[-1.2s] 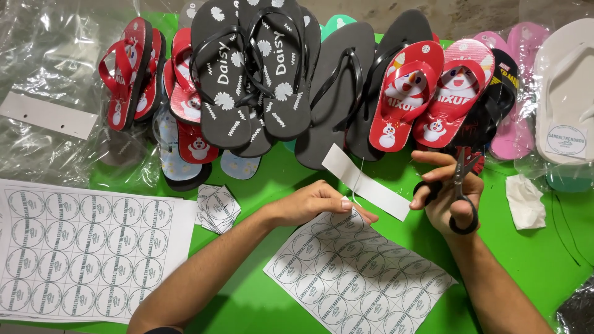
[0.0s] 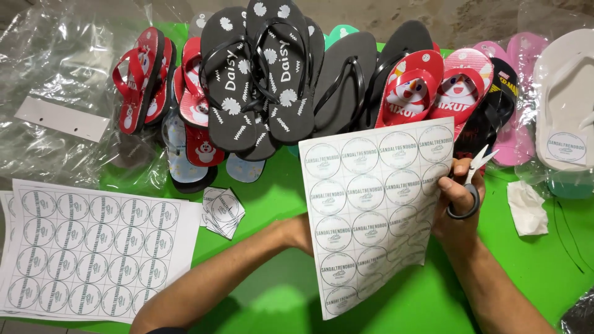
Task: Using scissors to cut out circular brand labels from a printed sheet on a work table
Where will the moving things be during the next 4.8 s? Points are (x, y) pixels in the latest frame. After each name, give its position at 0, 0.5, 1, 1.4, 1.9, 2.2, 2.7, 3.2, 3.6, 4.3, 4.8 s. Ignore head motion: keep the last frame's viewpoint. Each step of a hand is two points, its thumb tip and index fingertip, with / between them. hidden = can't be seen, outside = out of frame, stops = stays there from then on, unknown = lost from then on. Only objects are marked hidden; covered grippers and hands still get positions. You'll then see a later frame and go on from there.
printed sheet of circular labels: (376, 212) (405, 156) (361, 147) (359, 141) (318, 150) (318, 136) (307, 157) (308, 147) (307, 143) (307, 147) (300, 146)
black-handled scissors: (467, 184) (475, 186) (455, 192) (446, 205) (415, 224) (436, 194) (415, 210) (442, 188) (424, 201) (418, 213) (409, 226)
left hand: (355, 221)/(338, 227) (346, 234)/(341, 222) (366, 281)/(368, 202) (366, 258)/(355, 195) (348, 207)/(356, 220) (324, 196)/(345, 202) (368, 210)/(366, 222) (374, 192)/(384, 214) (368, 194)/(383, 208) (397, 188)/(394, 211) (386, 188)/(376, 213)
right hand: (444, 184)/(441, 185) (452, 177)/(468, 177) (431, 193)/(442, 153) (421, 210)/(442, 162) (389, 231)/(389, 189) (412, 198)/(413, 167) (393, 221)/(385, 185) (416, 184)/(415, 180) (407, 207)/(402, 205) (397, 221)/(395, 215) (386, 231)/(391, 223)

